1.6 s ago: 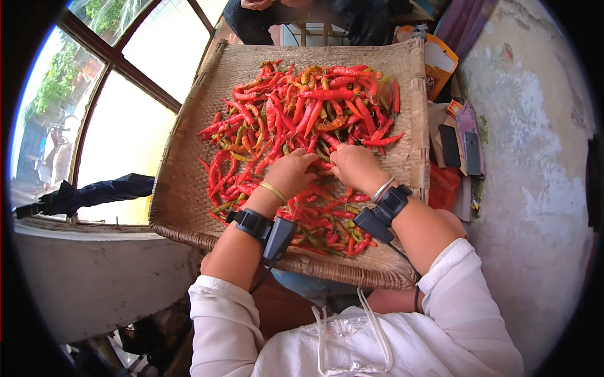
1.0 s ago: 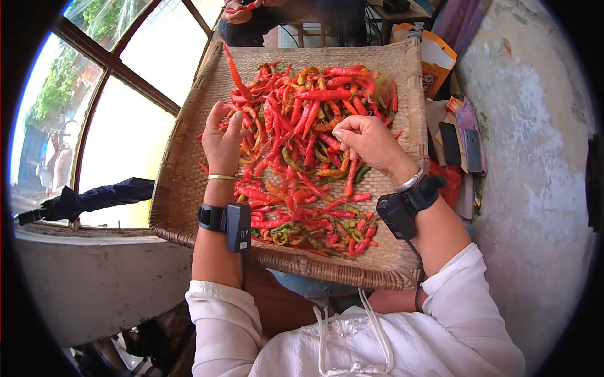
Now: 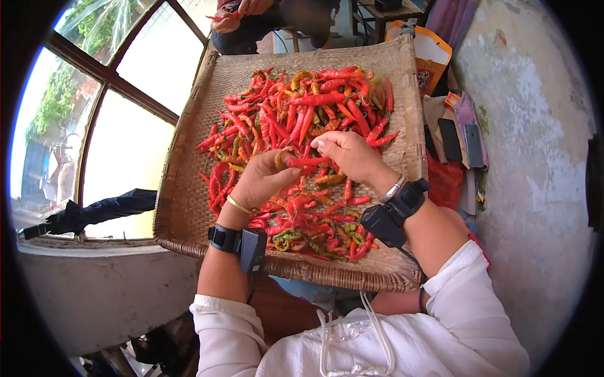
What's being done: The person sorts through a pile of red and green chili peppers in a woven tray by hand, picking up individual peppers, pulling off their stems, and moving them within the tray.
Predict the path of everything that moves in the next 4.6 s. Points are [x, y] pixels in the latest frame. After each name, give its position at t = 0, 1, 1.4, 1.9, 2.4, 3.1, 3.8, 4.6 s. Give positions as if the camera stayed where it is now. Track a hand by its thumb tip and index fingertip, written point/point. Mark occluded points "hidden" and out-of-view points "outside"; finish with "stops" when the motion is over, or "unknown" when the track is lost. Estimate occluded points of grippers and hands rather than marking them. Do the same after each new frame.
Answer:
tapered red chili pepper: hidden [317, 165] [311, 182] [309, 179] [306, 176] [251, 92] hidden hidden
left hand: [298, 171]/[296, 168] [281, 153]/[285, 164] [296, 160]/[297, 152] [284, 195]/[277, 192] [291, 153]/[292, 149] [241, 125]/[243, 120] [317, 185]/[314, 161] [329, 172]/[331, 171]
right hand: [318, 146]/[320, 144] [316, 180]/[322, 171] [311, 194]/[314, 189] [325, 204]/[324, 200] [319, 175]/[311, 172] [350, 141]/[350, 132] [345, 167]/[349, 158] [315, 151]/[314, 158]

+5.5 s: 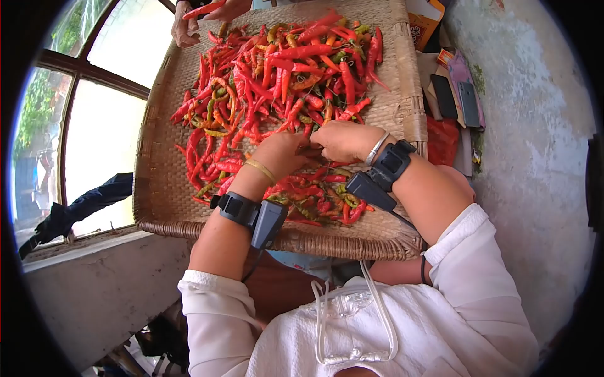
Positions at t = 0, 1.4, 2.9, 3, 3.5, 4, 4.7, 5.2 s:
long orange-red chili pepper: [314, 146] [223, 62] hidden hidden hidden hidden hidden hidden
left hand: [306, 161]/[306, 148] [196, 87]/[209, 86] [305, 138]/[305, 144] [303, 135]/[301, 146] [268, 115]/[270, 109] [289, 172]/[284, 165] [183, 83]/[192, 77] [246, 94]/[240, 84]
right hand: [328, 153]/[322, 149] [303, 121]/[301, 128] [311, 88]/[302, 99] [316, 76]/[303, 84] [320, 78]/[314, 80] [305, 127]/[304, 123] [328, 94]/[331, 86] [362, 39]/[374, 38]

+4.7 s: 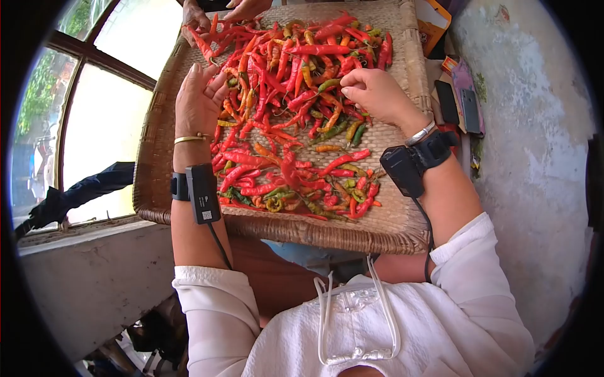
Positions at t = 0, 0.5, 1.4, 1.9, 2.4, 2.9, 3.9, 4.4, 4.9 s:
bunch of mixed chili peppers: [311, 59] [311, 59] hidden hidden [320, 126] [308, 139] [306, 125] stops
large red chili pepper: hidden hidden hidden hidden hidden hidden hidden [354, 106] [356, 62]
left hand: [200, 67]/[208, 63] [262, 84]/[254, 75] unknown
right hand: [343, 89]/[345, 82] [375, 41]/[385, 41] unknown

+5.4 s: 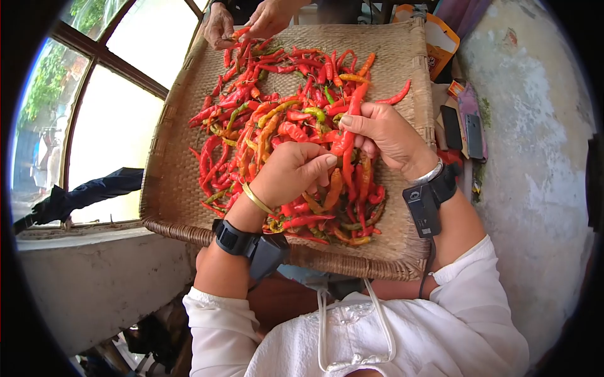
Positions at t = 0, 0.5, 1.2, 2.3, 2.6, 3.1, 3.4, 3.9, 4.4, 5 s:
small green chili pepper: hidden hidden hidden [341, 122] [340, 140] hidden hidden hidden hidden hidden
orange chili pepper: hidden hidden hidden [356, 140] [356, 140] [356, 140] [354, 132] [350, 120] [346, 124] [354, 64]
left hand: [336, 164]/[332, 172] [315, 149]/[311, 136] [322, 147]/[318, 142] [329, 157]/[326, 139] [335, 142]/[333, 129] [335, 164]/[332, 149] [331, 169]/[331, 153] [316, 141]/[313, 135] [321, 131]/[322, 125] [320, 148]/[315, 131]
right hand: [345, 115]/[346, 128] [342, 113]/[336, 106] [335, 145]/[345, 137] [350, 127]/[359, 125] [354, 141]/[346, 136] [362, 112]/[365, 103] [349, 127]/[349, 113] [355, 115]/[343, 104] [344, 122]/[338, 116] [342, 137]/[341, 126]

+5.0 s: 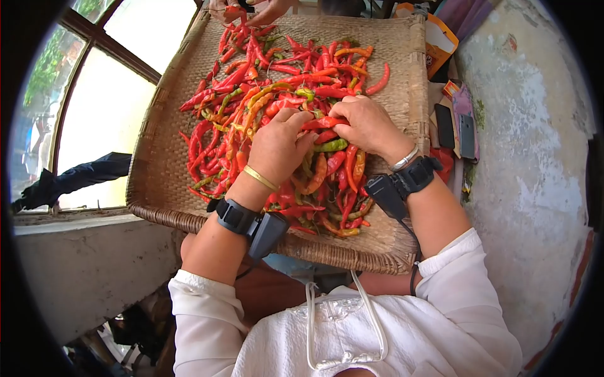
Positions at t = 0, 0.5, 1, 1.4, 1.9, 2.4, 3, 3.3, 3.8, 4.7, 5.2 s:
short red chili pepper: hidden hidden [332, 134] [323, 139] [325, 131] [371, 91] hidden hidden hidden hidden hidden
light green chili pepper: [331, 145] [331, 145] [331, 145] [331, 145] [331, 145] [331, 145] [328, 147] [328, 145] [336, 135] [365, 40] [365, 40]
left hand: [313, 135]/[308, 118] [309, 124]/[306, 117] [313, 155]/[309, 141] [316, 150]/[311, 134] [314, 138]/[312, 126] [317, 140]/[314, 130] [314, 155]/[313, 142] [307, 147]/[309, 137] [308, 139]/[305, 126] [293, 149]/[295, 127] [283, 137]/[282, 118]
right hand: [335, 125]/[335, 115] [351, 137]/[343, 134] [350, 98]/[349, 90] [334, 135]/[336, 132] [336, 134]/[335, 130] [362, 94]/[357, 94] [339, 152]/[336, 142] [340, 150]/[340, 140] [358, 144]/[359, 138] [338, 127]/[336, 119] [354, 128]/[351, 125]

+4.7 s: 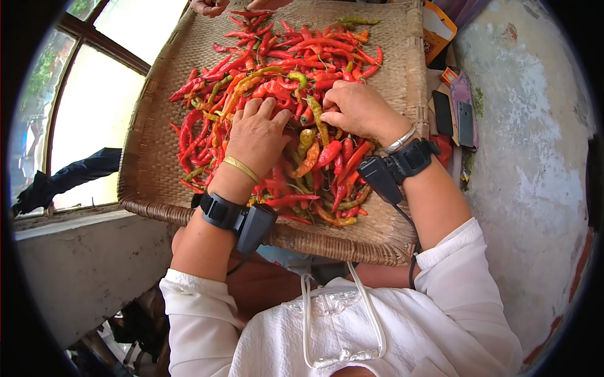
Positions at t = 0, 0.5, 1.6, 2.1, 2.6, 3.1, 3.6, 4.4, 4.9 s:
yellow-green chili pepper: hidden hidden [321, 112] [325, 104] [358, 32] hidden hidden hidden hidden
plump red chili pepper: [329, 154] [329, 154] [329, 154] [329, 154] [329, 154] [329, 154] [330, 161] [331, 133] hidden
left hand: [286, 136]/[287, 113] [274, 123]/[273, 104] [309, 120]/[315, 100] [319, 110]/[314, 94] [317, 129]/[315, 128] [312, 167]/[307, 154] [308, 134]/[315, 125] [325, 156]/[318, 140] [309, 147]/[311, 136]
right hand: [332, 112]/[330, 104] [349, 113]/[346, 109] [328, 107]/[328, 102] [322, 97]/[317, 89] [376, 37]/[373, 25] [339, 136]/[335, 128] [344, 152]/[341, 141] [338, 112]/[331, 114] [354, 68]/[349, 64]

